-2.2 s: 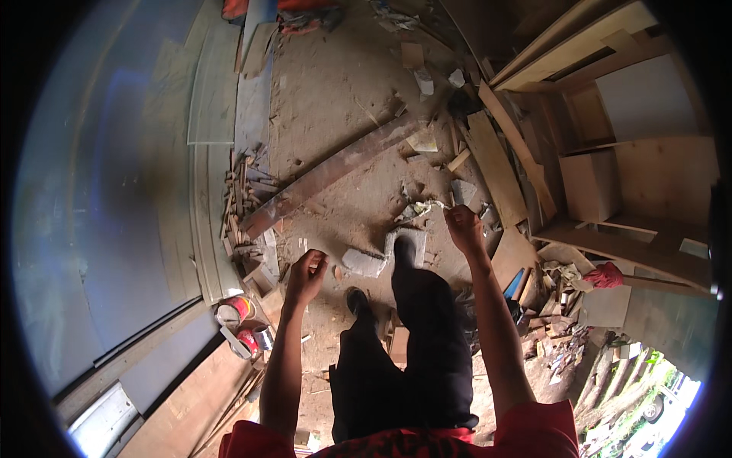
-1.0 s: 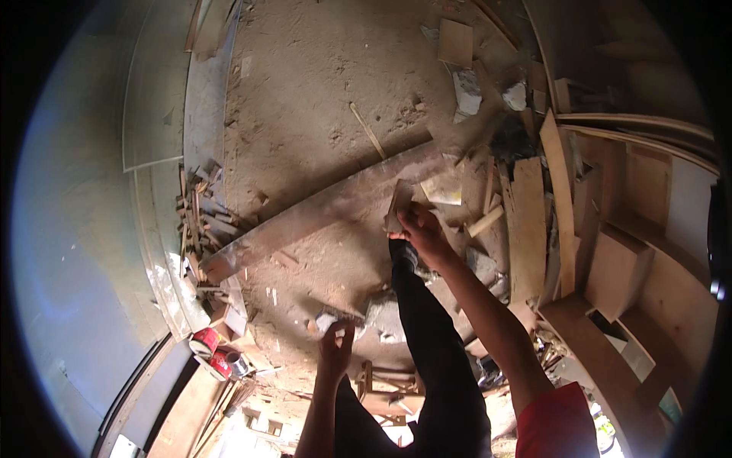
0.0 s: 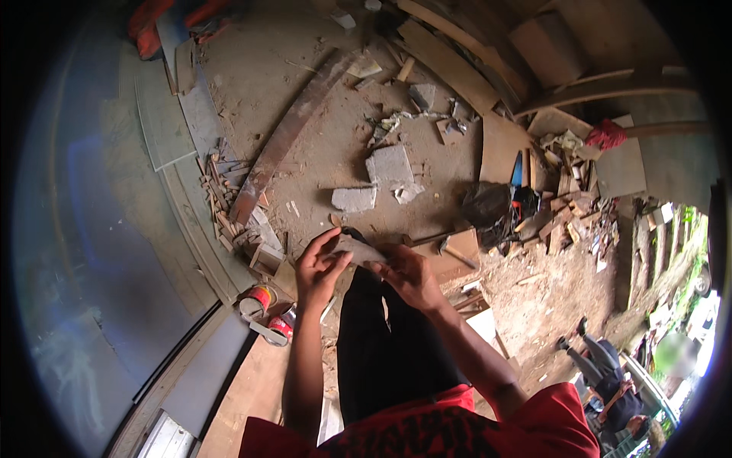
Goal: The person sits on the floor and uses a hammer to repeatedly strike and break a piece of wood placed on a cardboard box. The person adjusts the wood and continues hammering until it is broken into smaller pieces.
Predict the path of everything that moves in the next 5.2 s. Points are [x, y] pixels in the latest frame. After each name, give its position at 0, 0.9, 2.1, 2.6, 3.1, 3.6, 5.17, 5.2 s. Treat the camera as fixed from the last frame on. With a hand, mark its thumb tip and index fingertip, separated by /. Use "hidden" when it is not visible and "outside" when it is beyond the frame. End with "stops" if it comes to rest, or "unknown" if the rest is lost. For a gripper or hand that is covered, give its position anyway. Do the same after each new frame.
small flat wood scrap: [359, 250] [510, 284] hidden hidden hidden hidden hidden hidden
reddish-brown wooden plank: [555, 222] [555, 222] [555, 222] [555, 222] [555, 222] [555, 222] [544, 246] [542, 250]
left hand: [346, 254]/[337, 229] [445, 281]/[442, 281] [470, 226]/[465, 220] [477, 274]/[473, 269] [479, 266]/[478, 263] [452, 253]/[444, 249] [502, 259]/[498, 248] [503, 258]/[500, 245]
right hand: [377, 268]/[377, 253] [489, 288]/[484, 287] [516, 217]/[513, 215] [504, 244]/[511, 235] [483, 248]/[480, 244] [496, 235]/[496, 229] [527, 262]/[530, 261] [524, 267]/[529, 266]

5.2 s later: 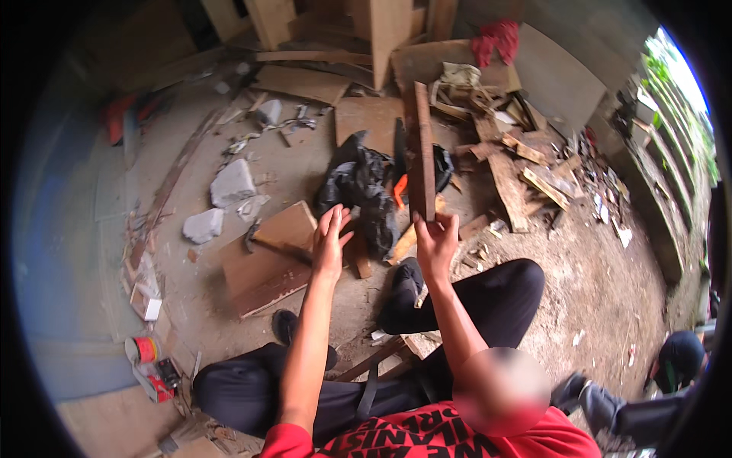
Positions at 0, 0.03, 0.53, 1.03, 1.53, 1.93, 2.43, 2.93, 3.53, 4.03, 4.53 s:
claw hammer with wooden handle: [278, 244] [278, 244] [278, 244] [278, 236] [300, 223] [344, 210] [343, 245] [325, 237] [341, 233] [339, 236] [362, 219]
reddish-brown wooden plank: [420, 152] [403, 148] [233, 275] [202, 297] [223, 281] [295, 277] [334, 291] [330, 292] [335, 291] [330, 293] [284, 249]
left hand: [329, 209]/[338, 204] [321, 200]/[337, 197] [206, 274]/[234, 252] [189, 296]/[203, 279] [211, 271]/[220, 266] [280, 256]/[303, 252] [329, 271]/[347, 280] [330, 271]/[344, 281] [333, 270]/[344, 276] [331, 272]/[332, 267] [305, 252]/[277, 235]
right hand: [420, 213]/[435, 215] [406, 219]/[424, 216] [338, 283]/[325, 253] [308, 248]/[312, 231] [332, 237]/[337, 246] [356, 238]/[365, 240] [370, 271]/[377, 266] [359, 252]/[370, 246] [371, 259]/[380, 255] [363, 255]/[377, 259] [384, 248]/[379, 234]

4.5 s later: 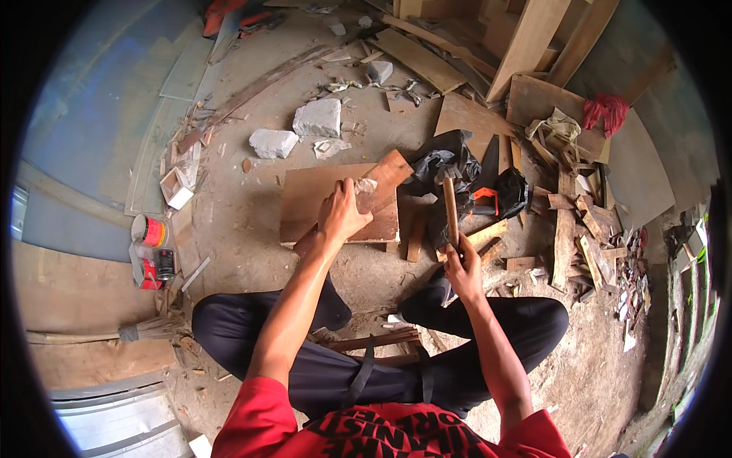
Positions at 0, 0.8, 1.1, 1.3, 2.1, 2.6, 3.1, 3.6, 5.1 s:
claw hammer with wooden handle: [451, 208] [421, 210] [401, 205] [395, 200] [397, 204] [391, 195] [420, 219] [421, 242] [447, 242]
reddish-brown wooden plank: [355, 202] [368, 248] [368, 250] [369, 253] [353, 255] [359, 251] [359, 246] [363, 258] [342, 215]
left hand: [370, 215]/[351, 186] [385, 251]/[355, 214] [387, 249]/[356, 213] [388, 252]/[357, 219] [363, 273]/[331, 236] [374, 277]/[344, 255] [367, 268]/[348, 253] [367, 282]/[361, 290] [362, 219]/[350, 224]
right hand: [451, 244]/[450, 230] [422, 242]/[430, 229] [413, 235]/[418, 214] [410, 229]/[410, 214] [424, 195]/[416, 187] [413, 181]/[406, 179] [453, 215]/[465, 222] [451, 256]/[451, 262] [442, 271]/[447, 282]

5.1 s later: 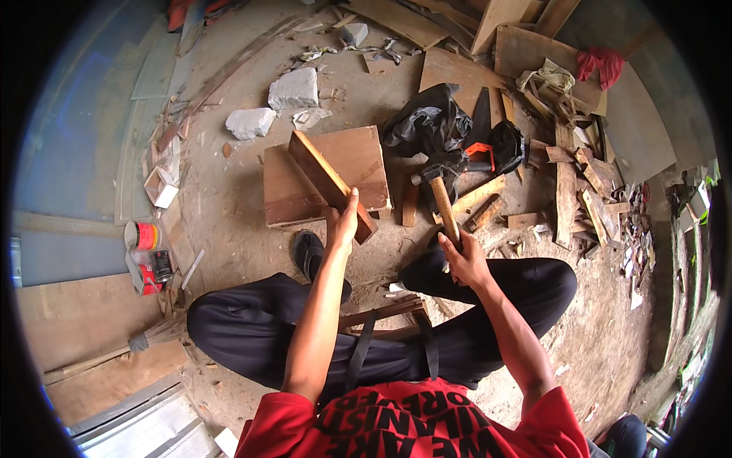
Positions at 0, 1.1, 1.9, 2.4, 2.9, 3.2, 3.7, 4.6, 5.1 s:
claw hammer with wooden handle: [444, 206] [439, 197] [435, 208] [453, 198] [446, 215] [435, 200] [426, 194] [438, 189] [430, 188]
reddish-brown wooden plank: [331, 185] [356, 185] [360, 183] [359, 184] [356, 188] [355, 193] [346, 191] [342, 196] [334, 199]
left hand: [352, 188]/[340, 194] [388, 195]/[366, 167] [390, 194]/[370, 164] [390, 198]/[373, 163] [386, 198]/[367, 165] [385, 198]/[359, 172] [357, 193]/[355, 174] [353, 200]/[346, 171] [340, 203]/[336, 171]
right hand: [441, 237]/[448, 248] [441, 236]/[449, 224] [449, 239]/[457, 233] [454, 229]/[462, 229] [448, 240]/[460, 241] [443, 229]/[449, 240] [434, 220]/[441, 230] [436, 222]/[440, 231] [428, 222]/[435, 230]

